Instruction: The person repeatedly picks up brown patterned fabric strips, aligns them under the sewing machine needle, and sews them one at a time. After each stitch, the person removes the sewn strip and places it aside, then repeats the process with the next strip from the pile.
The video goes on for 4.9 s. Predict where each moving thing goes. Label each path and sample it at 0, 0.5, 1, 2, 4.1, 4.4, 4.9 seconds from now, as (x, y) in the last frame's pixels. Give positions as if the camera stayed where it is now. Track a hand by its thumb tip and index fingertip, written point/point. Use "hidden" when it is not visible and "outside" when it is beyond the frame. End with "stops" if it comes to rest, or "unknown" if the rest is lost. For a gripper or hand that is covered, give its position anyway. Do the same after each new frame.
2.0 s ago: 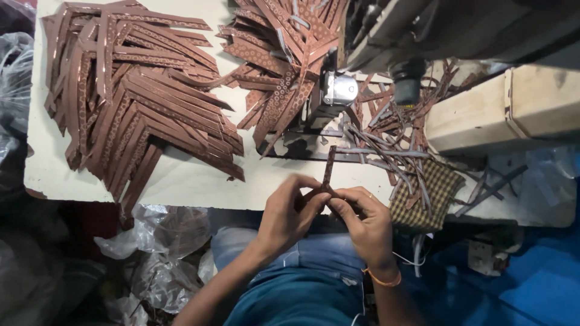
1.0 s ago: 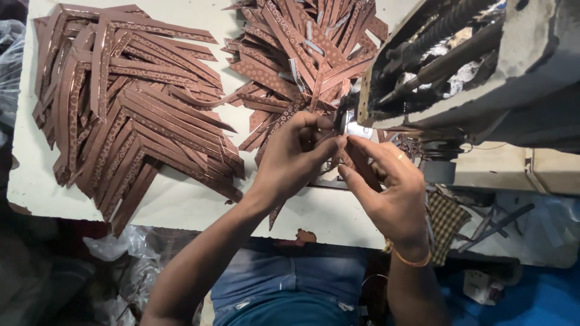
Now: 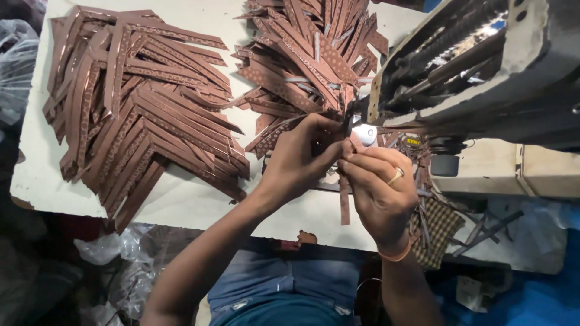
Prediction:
brown patterned V-shaped strip: (345, 145) (344, 139) (339, 133) (337, 132) (340, 109) (327, 122) (327, 122)
left hand: (340, 145)/(334, 129) (338, 143)/(336, 115) (327, 136)/(328, 108) (326, 122)/(328, 121) (321, 90)/(321, 100) (300, 160)/(299, 150) (331, 214)/(332, 197)
right hand: (347, 168)/(345, 163) (360, 159)/(353, 141) (361, 157)/(357, 139) (350, 166)/(348, 148) unknown

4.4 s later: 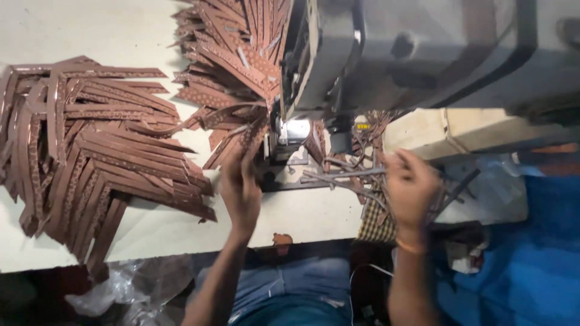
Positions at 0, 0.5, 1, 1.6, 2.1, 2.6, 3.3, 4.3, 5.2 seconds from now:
brown patterned V-shaped strip: hidden hidden hidden (58, 162) (255, 214) (292, 212) (287, 203) (308, 238) (310, 243)
thin grey-backed fabric strip: hidden (316, 194) (276, 191) (297, 206) (296, 200) (293, 210) (290, 206) (311, 219) (310, 224)
left hand: (251, 160)/(250, 151) (292, 205)/(288, 188) (266, 189)/(268, 186) (86, 147)/(52, 135) (239, 220)/(245, 212) (287, 219)/(292, 210) (281, 207)/(287, 199) (307, 247)/(307, 231) (311, 249)/(301, 244)
right hand: (407, 158)/(414, 154) (318, 186)/(317, 181) (288, 214)/(284, 208) (301, 212)/(297, 208) (300, 218)/(297, 216) (299, 226)/(293, 219) (305, 259)/(299, 253) (318, 215)/(315, 208) (313, 215)/(321, 204)

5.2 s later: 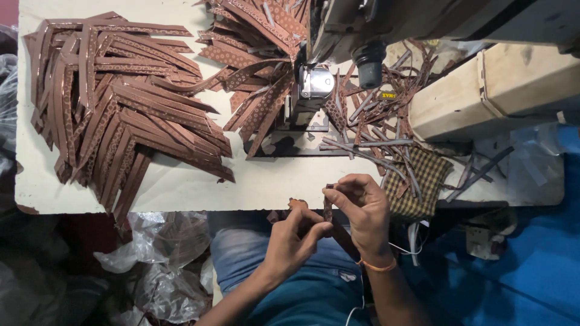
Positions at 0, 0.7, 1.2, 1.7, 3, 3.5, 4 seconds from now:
brown patterned V-shaped strip: (326, 222) (325, 222) (324, 217) (313, 192) (304, 101) (307, 101) (310, 99)
thin grey-backed fabric strip: (328, 203) (329, 200) (327, 197) (313, 173) (305, 107) hidden hidden
left hand: (326, 228)/(317, 222) (325, 228)/(313, 222) (322, 224)/(315, 218) (310, 197)/(301, 191) (302, 101)/(295, 94) stops
right hand: (331, 193)/(341, 183) (338, 183)/(350, 175) (334, 180)/(347, 171) (321, 206)/(326, 187) (307, 127)/(310, 90) (424, 174)/(446, 134) unknown

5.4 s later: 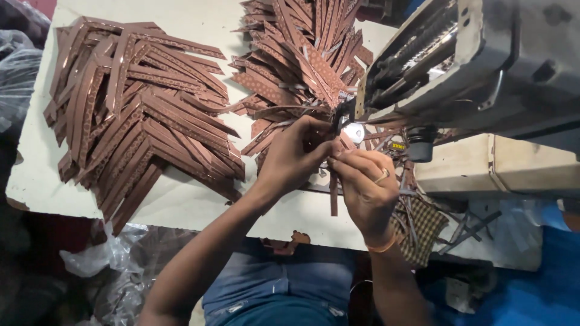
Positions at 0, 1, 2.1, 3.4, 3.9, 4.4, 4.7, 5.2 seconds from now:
brown patterned V-shaped strip: (341, 143) (334, 137) (332, 137) (334, 119) (311, 118) stops
thin grey-backed fabric strip: hidden hidden hidden hidden hidden (410, 161) (379, 195) (323, 227)
left hand: (329, 141)/(327, 130) (325, 154)/(324, 136) (324, 157)/(326, 143) (335, 111)/(335, 120) (289, 163)/(289, 154) (298, 194)/(299, 188) (349, 211)/(341, 184) (325, 231)/(326, 245)
right hand: (337, 167)/(333, 162) (357, 164)/(356, 147) (368, 155)/(361, 138) unknown

